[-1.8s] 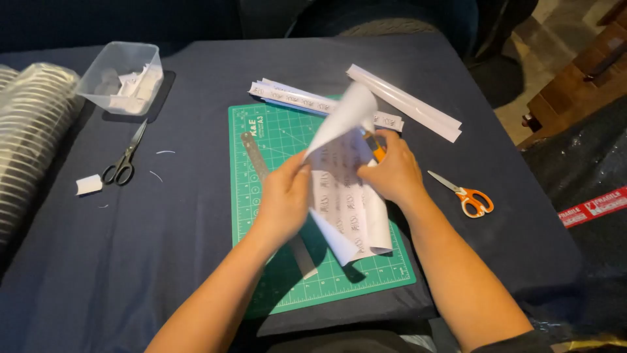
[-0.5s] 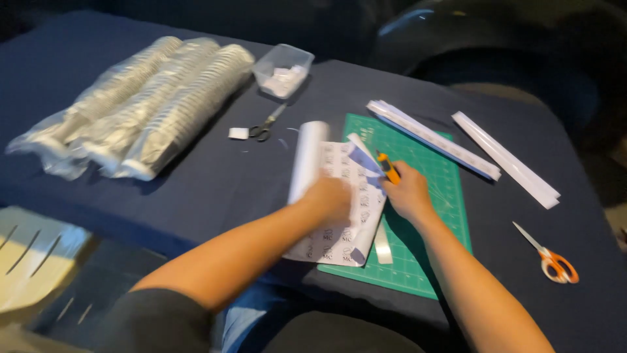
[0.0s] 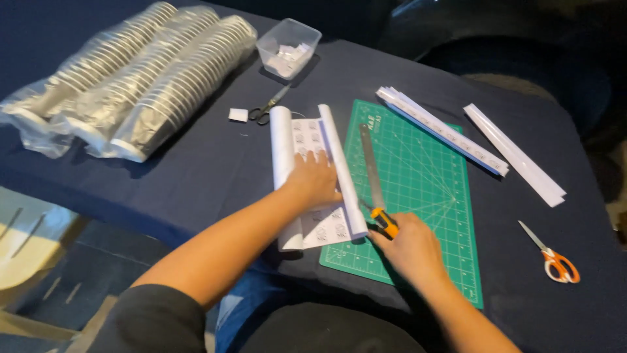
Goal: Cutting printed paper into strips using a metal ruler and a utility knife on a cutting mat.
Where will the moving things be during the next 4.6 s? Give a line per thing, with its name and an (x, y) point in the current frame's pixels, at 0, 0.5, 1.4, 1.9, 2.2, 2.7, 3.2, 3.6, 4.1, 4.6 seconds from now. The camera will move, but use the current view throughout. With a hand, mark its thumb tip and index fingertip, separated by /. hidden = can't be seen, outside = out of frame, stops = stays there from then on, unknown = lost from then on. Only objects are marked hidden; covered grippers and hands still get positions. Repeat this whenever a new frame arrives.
curled printed paper sheet: (313, 186) (338, 196) (374, 207) (376, 206) (368, 204) (372, 209) (367, 207) (366, 206) (360, 206) (357, 206)
metal ruler: (373, 176) (437, 199) (462, 209) (474, 211) (412, 166) (410, 181) (398, 186) (406, 184) (410, 187) (414, 186)
orange and black utility knife: (383, 222) (483, 253) (500, 273) (510, 274) (438, 225) (448, 231) (425, 237) (423, 248) (416, 253) (414, 252)
left hand: (347, 198)/(330, 165) (375, 218)/(364, 172) (426, 225)/(400, 179) (429, 217)/(400, 174) (408, 210)/(395, 178) (401, 195)/(384, 183) (397, 181)/(373, 155) (399, 182)/(377, 153) (394, 186)/(372, 151) (393, 184)/(378, 142)
right hand: (372, 236)/(388, 225) (471, 265)/(488, 279) (489, 286)/(506, 298) (489, 273)/(491, 278) (410, 223)/(408, 219) (430, 234)/(431, 231) (420, 250)/(424, 245) (417, 256)/(422, 242) (418, 260)/(418, 240) (420, 262)/(419, 238)

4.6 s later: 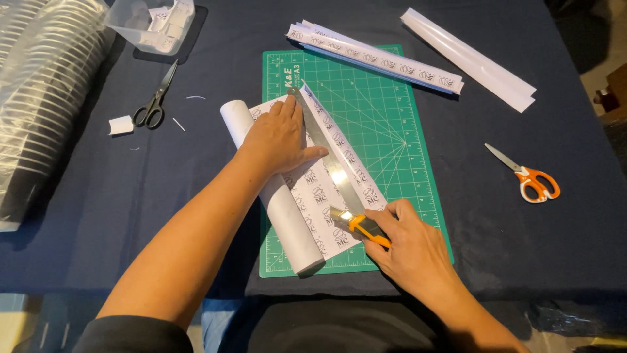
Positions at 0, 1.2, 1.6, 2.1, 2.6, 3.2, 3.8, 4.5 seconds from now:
curled printed paper sheet: (297, 188) (299, 191) (298, 191) (299, 190) (304, 186) (303, 186) (313, 186) (309, 185)
metal ruler: (332, 162) (336, 170) (337, 171) (337, 169) (333, 167) (331, 169) (334, 171) (326, 174)
orange and black utility knife: (364, 228) (370, 246) (369, 246) (372, 248) (371, 248) (375, 245) (321, 119) (300, 105)
left hand: (328, 150)/(298, 103) (335, 170)/(300, 109) (334, 170)/(299, 111) (337, 174)/(298, 112) (337, 176)/(300, 107) (337, 175)/(299, 108) (336, 175)/(299, 107) (313, 162)/(296, 107)
right hand: (372, 239)/(367, 210) (377, 256)/(382, 237) (380, 256)/(382, 239) (382, 260)/(386, 241) (381, 258)/(383, 238) (380, 259)/(380, 235) (318, 148)/(319, 113) (310, 121)/(302, 100)

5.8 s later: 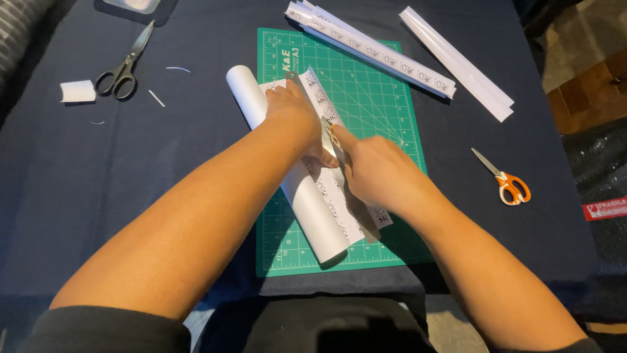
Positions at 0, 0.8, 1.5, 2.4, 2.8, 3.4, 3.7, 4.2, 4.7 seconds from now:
curled printed paper sheet: (312, 178) (305, 175) (301, 178) (298, 179) (296, 176) (318, 174) (312, 175) (309, 172) (304, 172)
metal ruler: (331, 162) (332, 158) (332, 158) (336, 162) (328, 154) (336, 147) (334, 151) (334, 152) (330, 159)
orange and black utility knife: (334, 140) (374, 207) (402, 260) (481, 154) (359, 218) (371, 210) (368, 212) (366, 218) (363, 232)
printed paper strip: hidden hidden (351, 147) (409, 123) stops
left hand: (323, 166)/(298, 94) (342, 169)/(303, 101) (341, 169)/(304, 98) (313, 142)/(283, 130) (279, 155)/(261, 111) (304, 155)/(288, 150) (314, 133)/(303, 131) (323, 134)/(292, 110) (322, 137)/(296, 99)
right hand: (354, 165)/(339, 132) (393, 246)/(374, 203) (431, 311)/(406, 258) (465, 172)/(484, 170) (360, 233)/(365, 205) (364, 222)/(367, 202) (368, 225)/(373, 206) (369, 231)/(367, 206) (365, 245)/(362, 214)

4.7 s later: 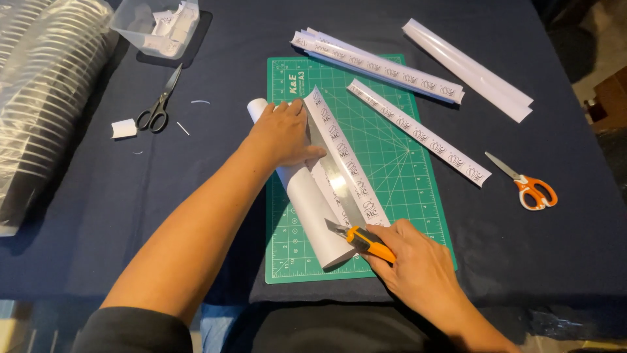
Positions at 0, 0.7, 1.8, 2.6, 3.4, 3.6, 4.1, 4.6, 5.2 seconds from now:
orange and black utility knife: (365, 242) (367, 253) (369, 260) stops
left hand: (326, 152)/(302, 118) (328, 155)/(303, 119) (331, 167)/(307, 112) stops
right hand: (367, 255)/(364, 225) (379, 264)/(370, 227) (384, 267)/(383, 248) (377, 264)/(381, 252) (380, 265)/(380, 254) stops

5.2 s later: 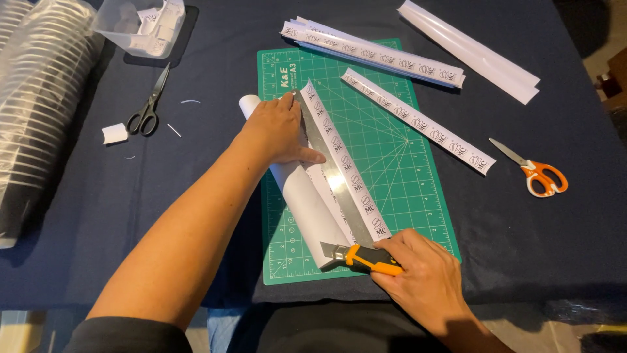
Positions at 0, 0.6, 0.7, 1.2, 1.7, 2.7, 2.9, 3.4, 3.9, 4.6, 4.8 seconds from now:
orange and black utility knife: (367, 259) (367, 258) (367, 258) (366, 258) (367, 260) (366, 259) (366, 259) (422, 176) (312, 102) (305, 106) (305, 107)
left hand: (326, 161)/(299, 100) (327, 160)/(299, 101) (327, 161)/(300, 101) (331, 169)/(298, 99) (332, 170)/(299, 99) (331, 168)/(298, 99) (332, 168)/(298, 100) (334, 171)/(302, 101) (326, 170)/(299, 104) (313, 163)/(300, 105) (309, 163)/(301, 105)
right hand: (382, 262)/(376, 246) (380, 261)/(378, 245) (382, 261)/(378, 246) (383, 260)/(379, 243) (383, 262)/(378, 245) (380, 260)/(380, 246) (381, 259)/(381, 246) (409, 204)/(423, 210) (321, 127)/(315, 94) (317, 124)/(308, 98) (319, 124)/(309, 103)

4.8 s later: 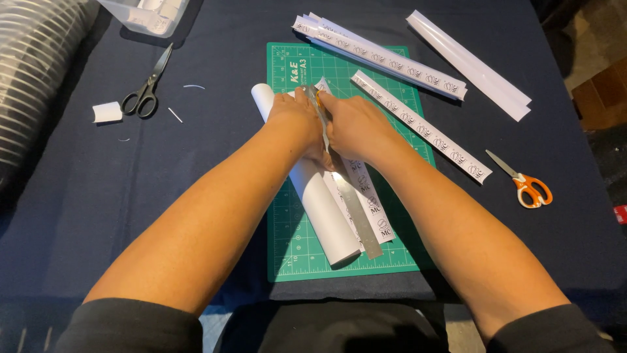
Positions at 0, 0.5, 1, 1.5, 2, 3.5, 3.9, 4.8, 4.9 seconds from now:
curled printed paper sheet: (316, 184) (316, 181) (316, 181) (315, 180) (313, 180) (310, 179) (303, 186) (323, 173) (333, 168)
metal ruler: (340, 176) (337, 176) (341, 174) (341, 173) (340, 173) (341, 173) (331, 164) (343, 150) (350, 145)
orange and black utility knife: (319, 105) (333, 129) (355, 174) (379, 227) (400, 271) (494, 165) (364, 230) (377, 208) (386, 198)
printed paper strip: hidden hidden hidden hidden (353, 156) (425, 128) (430, 129) stops
left hand: (316, 161)/(310, 102) (315, 152)/(310, 103) (308, 149)/(310, 105) (346, 173)/(316, 109) (347, 175)/(313, 124) (342, 161)/(309, 106) (295, 166)/(290, 160) (319, 159)/(304, 133) (328, 157)/(314, 133)
right hand: (333, 123)/(322, 101) (347, 155)/(337, 125) (370, 207)/(358, 171) (397, 270)/(380, 223) (422, 326)/(406, 272) (473, 181)/(492, 185) (360, 243)/(364, 221) (382, 224)/(380, 198) (386, 214)/(385, 191)

